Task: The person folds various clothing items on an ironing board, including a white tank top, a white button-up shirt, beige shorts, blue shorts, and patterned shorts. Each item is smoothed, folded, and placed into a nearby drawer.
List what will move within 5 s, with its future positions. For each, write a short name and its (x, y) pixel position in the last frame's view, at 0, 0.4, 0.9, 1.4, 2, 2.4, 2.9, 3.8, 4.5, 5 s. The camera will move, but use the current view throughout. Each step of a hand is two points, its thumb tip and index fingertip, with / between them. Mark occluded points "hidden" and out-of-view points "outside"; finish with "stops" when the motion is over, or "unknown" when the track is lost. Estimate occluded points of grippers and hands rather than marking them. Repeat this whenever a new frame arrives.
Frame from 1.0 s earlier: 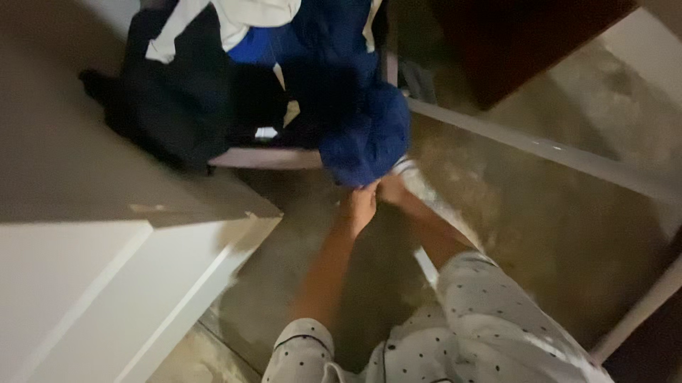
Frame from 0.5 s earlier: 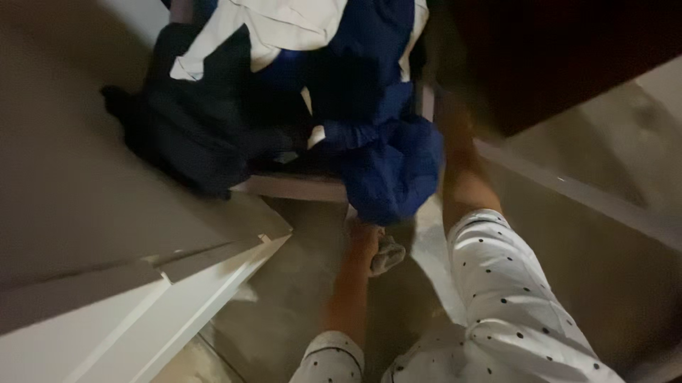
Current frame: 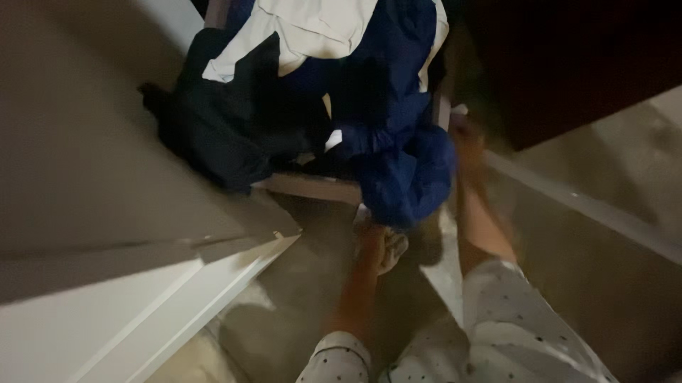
white tank top: (304, 27) (304, 27) (304, 27) (304, 27) (289, 71) (265, 157) outside (650, 164) (656, 185) outside
bundle of black and navy clothes: (320, 117) (320, 117) (320, 117) (320, 117) (274, 124) (272, 200) (660, 179) (592, 133) outside hidden
light blue garment: (458, 113) (440, 272) (238, 322) (237, 268) (235, 220) (318, 223) (516, 232) (498, 183) hidden hidden
small gray garment: (392, 249) (420, 310) outside (285, 347) (276, 277) (302, 261) hidden hidden (499, 150) (499, 150)
left hand: (391, 235)/(388, 209) (405, 299)/(408, 260) (218, 381)/(228, 295) (238, 340)/(210, 276) (246, 270)/(226, 238) (274, 233)/(264, 212) (487, 157)/(473, 105) (491, 192)/(522, 143) (517, 244)/(567, 211) outside
right hand: (441, 154)/(440, 146) (403, 308)/(399, 300) (268, 241)/(292, 199) (241, 131)/(243, 127) (257, 136)/(257, 109) (248, 218)/(249, 180) outside (547, 195)/(579, 183) outside outside

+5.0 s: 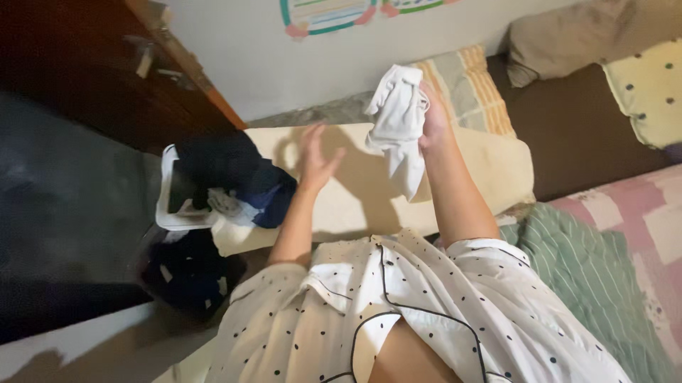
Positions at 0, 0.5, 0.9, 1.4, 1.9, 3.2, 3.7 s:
white tank top: (399, 122) (425, 111) (409, 103) (421, 117) (408, 94) (438, 100) (411, 141)
left hand: (341, 155)/(321, 132) (368, 111)/(372, 100) (406, 84)/(398, 75) (419, 159)/(397, 101) (396, 93)/(394, 82) (407, 118)/(390, 96) (391, 101)/(398, 102)
right hand: (415, 79)/(400, 79) (507, 78)/(486, 65) (421, 117)/(435, 99) (454, 79)/(456, 74) (423, 120)/(437, 78) (496, 54)/(487, 55) (424, 125)/(437, 95)

